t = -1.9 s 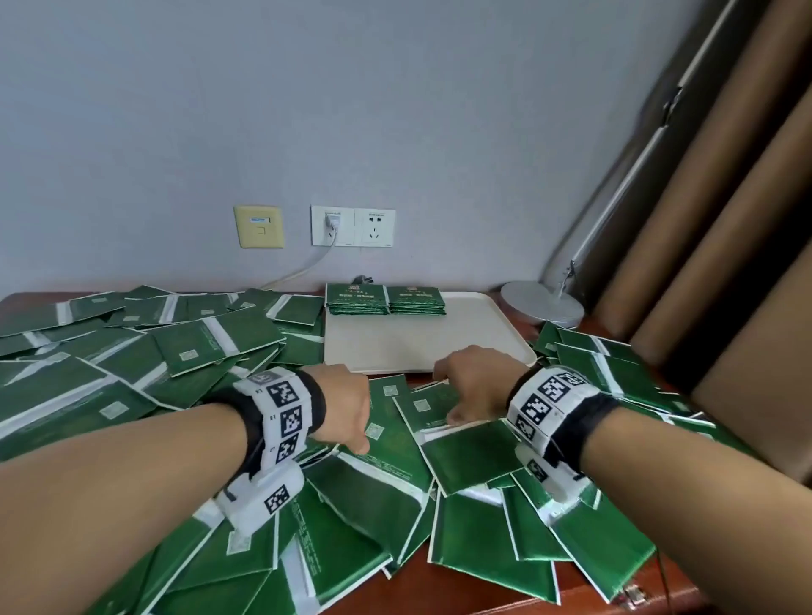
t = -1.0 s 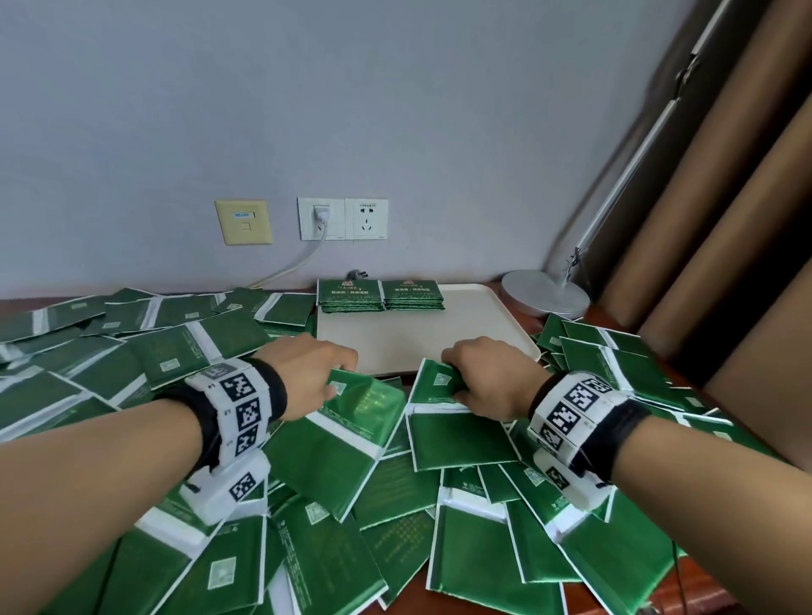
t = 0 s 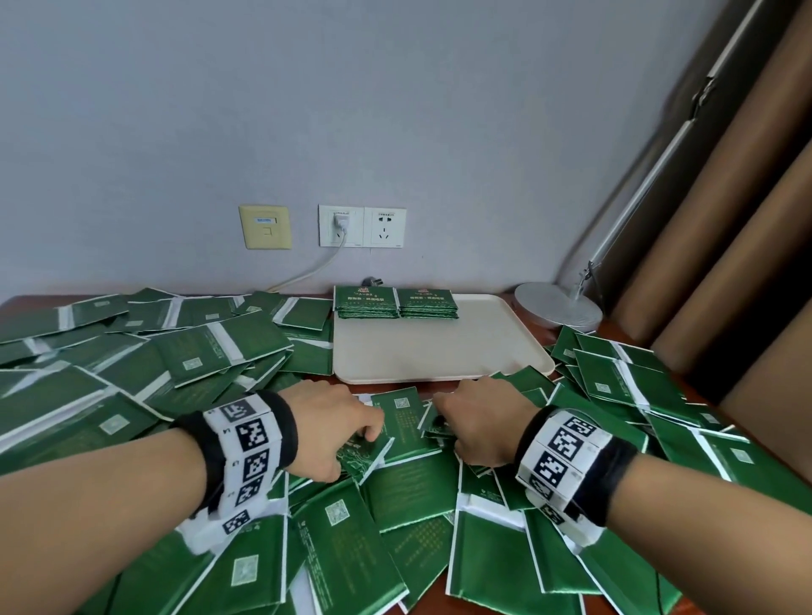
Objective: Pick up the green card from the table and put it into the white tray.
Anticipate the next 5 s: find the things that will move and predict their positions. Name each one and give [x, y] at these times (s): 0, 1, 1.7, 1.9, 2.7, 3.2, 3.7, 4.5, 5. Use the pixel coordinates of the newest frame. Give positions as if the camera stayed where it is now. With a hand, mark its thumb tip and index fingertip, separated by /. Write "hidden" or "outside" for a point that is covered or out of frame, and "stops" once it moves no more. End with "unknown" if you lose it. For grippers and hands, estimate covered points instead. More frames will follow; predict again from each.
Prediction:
green card: [363, 454] [387, 275] [384, 296] [384, 297] [365, 294] stops
green card: [438, 421] [413, 274] [411, 291] [411, 292] [426, 297] stops
green card: [391, 422] [391, 422] [391, 422] [391, 422] [391, 422] [402, 428] [409, 423] [404, 407] [409, 397]
green card: [409, 491] [409, 491] [409, 491] [409, 491] [409, 491] [409, 491] [409, 491] [389, 477] [381, 460]
left hand: [336, 462]/[371, 437] [368, 271]/[377, 271] [378, 308]/[382, 292] [379, 310]/[385, 290] [410, 401]/[404, 381] [398, 468]/[405, 417] [394, 462]/[395, 426] [377, 405]/[369, 419] [392, 390]/[411, 395]
right hand: [454, 434]/[444, 410] [433, 276]/[420, 273] [407, 294]/[428, 298] [407, 300]/[420, 301] [438, 390]/[437, 366] [431, 461]/[442, 436] [422, 490]/[431, 434] [423, 517]/[416, 465] [425, 505]/[413, 472]

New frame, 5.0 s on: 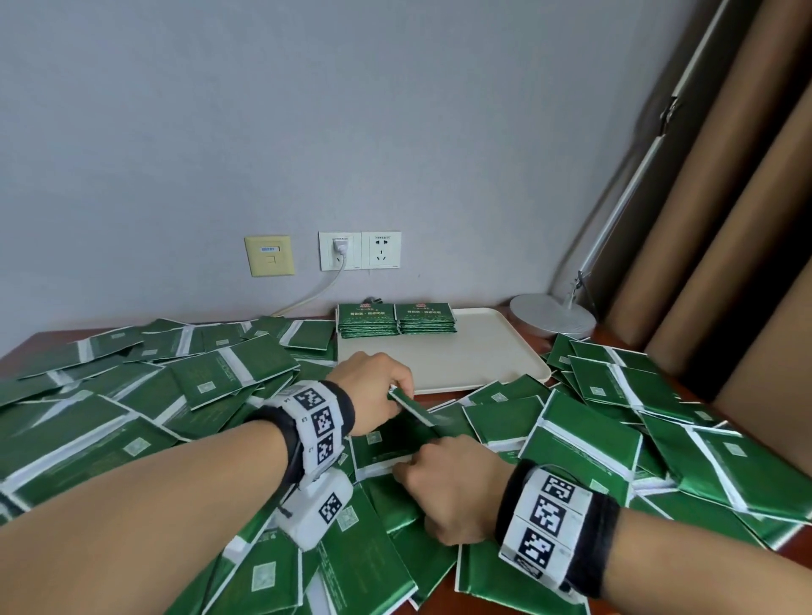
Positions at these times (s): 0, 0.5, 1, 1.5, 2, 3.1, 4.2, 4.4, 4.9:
green card: [411, 408] [292, 469] [275, 486] [280, 485] [271, 491] [295, 478] [381, 290] [380, 299] [377, 316]
green card: [387, 469] [390, 458] [357, 482] [375, 486] [371, 469] [333, 477] [407, 282] [408, 296] [413, 309]
left hand: [395, 402]/[412, 405] [237, 414]/[279, 455] [220, 446]/[266, 479] [274, 473]/[284, 412] [260, 483]/[286, 453] [268, 499]/[272, 485] [363, 290]/[361, 287] [359, 295]/[365, 291] [369, 321]/[380, 305]
right hand: [430, 509]/[418, 479] [430, 488]/[420, 472] [369, 532]/[387, 513] [383, 483]/[371, 422] [388, 471]/[379, 440] [365, 478]/[359, 466] [421, 283]/[416, 280] [427, 297]/[419, 296] [425, 317]/[417, 310]

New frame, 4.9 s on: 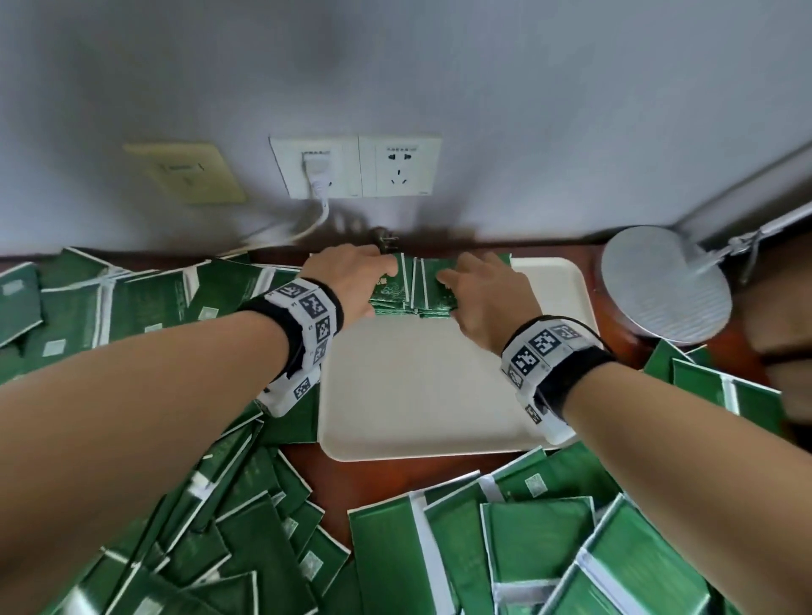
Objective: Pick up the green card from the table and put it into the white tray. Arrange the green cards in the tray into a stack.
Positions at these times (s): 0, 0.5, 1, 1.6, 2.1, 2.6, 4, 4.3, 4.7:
green card: [387, 281] [387, 276] [391, 278] [368, 275] stops
green card: [444, 283] [445, 279] [444, 277] [460, 277] stops
green card: [406, 555] [406, 555] [406, 555] [406, 555] [406, 555] [417, 569] [291, 547] [295, 551] [273, 540]
left hand: [371, 306]/[392, 270] [376, 312]/[391, 245] [371, 304]/[390, 256] [328, 434]/[328, 387] [392, 561]/[391, 497] [398, 552]/[392, 494] [271, 502]/[304, 473] [282, 487]/[326, 441] [275, 480]/[292, 449]
right hand: [461, 305]/[450, 284] [441, 311]/[451, 248] [447, 307]/[458, 258] [408, 462]/[409, 414] [473, 578]/[443, 499] [448, 571]/[455, 469] [405, 535]/[411, 469] [401, 538]/[411, 470] [401, 523]/[394, 507]

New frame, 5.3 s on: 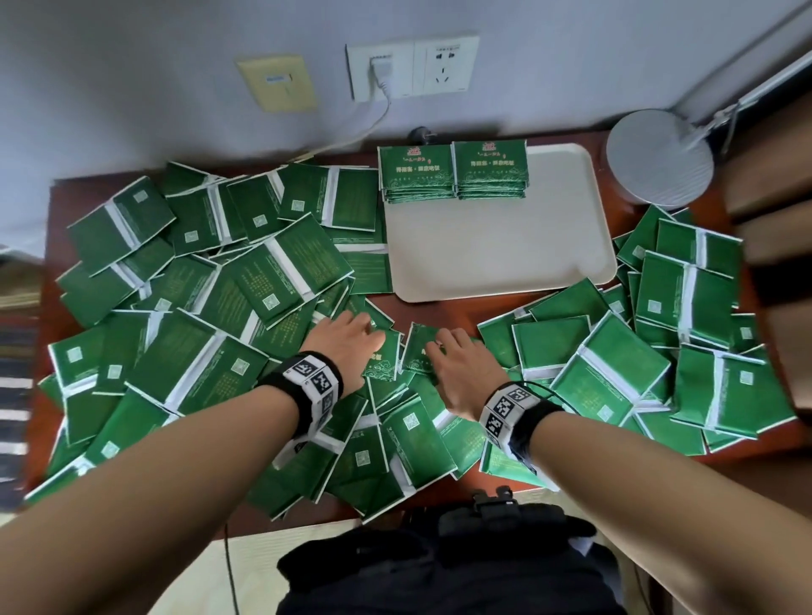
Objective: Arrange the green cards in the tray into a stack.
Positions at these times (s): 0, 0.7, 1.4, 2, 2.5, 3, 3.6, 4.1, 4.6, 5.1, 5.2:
green card: [381, 354] [388, 352] [392, 336] [441, 185] [433, 148] [424, 164] [414, 166] stops
green card: [422, 349] [421, 347] [416, 327] [479, 186] [473, 152] [485, 161] stops
green card: [549, 345] [549, 345] [549, 345] [549, 345] [549, 345] [549, 345] [549, 345] [549, 345] [547, 349] [593, 326] [593, 326]
left hand: [362, 372]/[376, 339] [362, 377]/[388, 330] [373, 337]/[378, 328] [423, 188]/[433, 184] [420, 146]/[428, 138] [425, 196]/[430, 164] [452, 238]/[446, 229] [506, 330]/[493, 317] [481, 323]/[493, 330] [526, 318]/[525, 323] [564, 333]/[557, 335]
right hand: [437, 390]/[430, 347] [437, 369]/[428, 345] [441, 340]/[432, 326] [506, 206]/[487, 189] [504, 171]/[487, 144] [482, 203]/[479, 163] [510, 247]/[515, 218] [536, 351]/[533, 312] [536, 346]/[536, 312] [593, 358]/[605, 309] [595, 360]/[609, 309]

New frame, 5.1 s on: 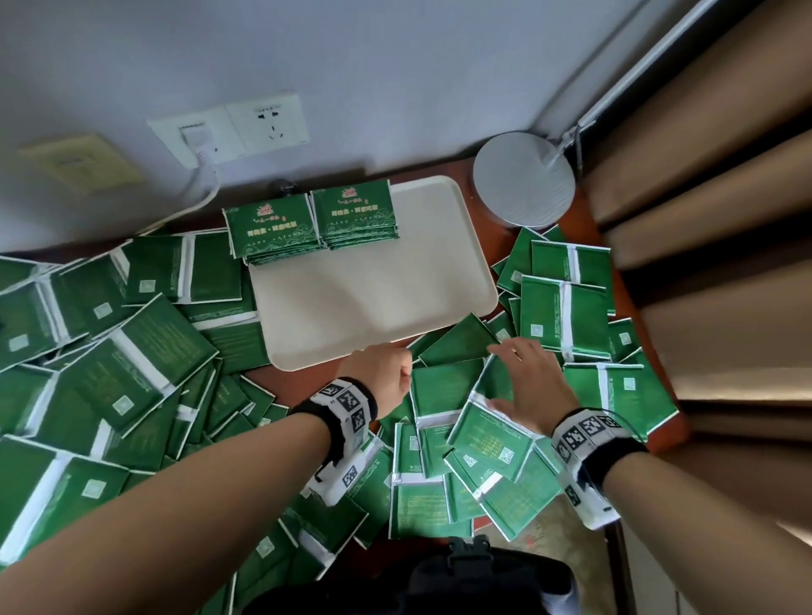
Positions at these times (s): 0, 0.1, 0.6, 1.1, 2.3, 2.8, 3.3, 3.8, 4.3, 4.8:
green card: [507, 488] [507, 488] [507, 488] [467, 468] [416, 456] [384, 450] [382, 434] [363, 380] [380, 396] [385, 396]
green card: [497, 418] [498, 422] [502, 413] [494, 397] [459, 397] [456, 392] [459, 384] [450, 375] [428, 373] [425, 372]
left hand: [408, 372]/[407, 377] [444, 383]/[439, 385] [478, 462]/[491, 457] [433, 448]/[437, 447] [398, 425]/[416, 381] [386, 400]/[390, 377] [380, 393]/[376, 387] [342, 350]/[346, 346] [369, 409]/[378, 377] [362, 417]/[382, 379]
right hand: [482, 399]/[489, 344] [485, 399]/[493, 342] [486, 393]/[503, 338] [494, 376]/[519, 328] [457, 374]/[456, 321] [456, 367]/[451, 318] [455, 360]/[448, 328] [457, 343]/[453, 329] [434, 404]/[437, 368] [449, 401]/[435, 373]

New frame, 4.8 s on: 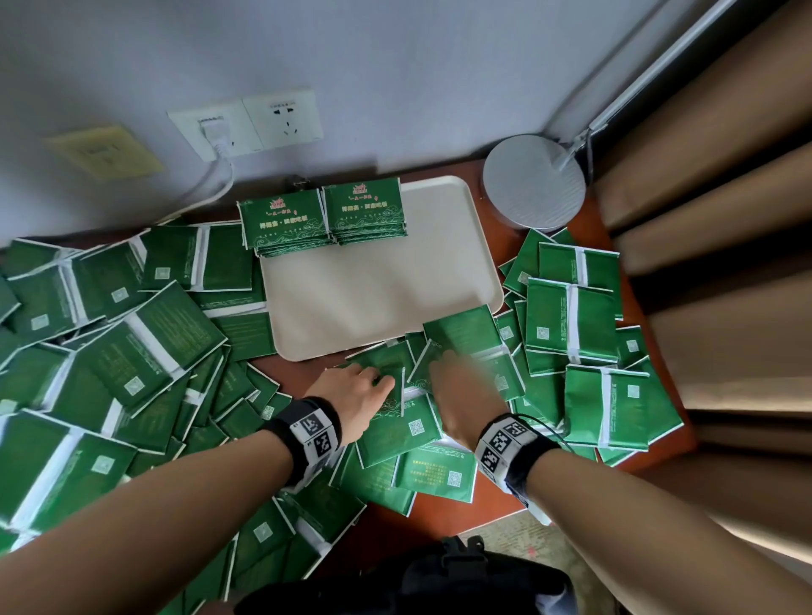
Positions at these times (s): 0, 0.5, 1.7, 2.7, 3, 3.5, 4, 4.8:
green card: [387, 391] [387, 388] [295, 213] [282, 217] stops
green card: [428, 368] [426, 364] [354, 194] [363, 201] stops
green card: [400, 427] [400, 427] [400, 427] [400, 427] [400, 427] [382, 417] [370, 412] [358, 418]
green card: [473, 345] [473, 345] [473, 345] [473, 345] [473, 345] [451, 383] [449, 380] [432, 394]
left hand: [363, 409]/[384, 374] [361, 387]/[371, 377] [279, 235]/[298, 211] [358, 310]/[356, 287] [395, 390]/[394, 356] [376, 406]/[386, 375] [360, 401]/[351, 347] [343, 400]/[338, 366]
right hand: [450, 398]/[437, 369] [450, 385]/[437, 368] [363, 227]/[353, 201] [424, 312]/[424, 281] [453, 366]/[447, 333] [434, 385]/[426, 351] [444, 373]/[444, 329] [429, 373]/[421, 343]

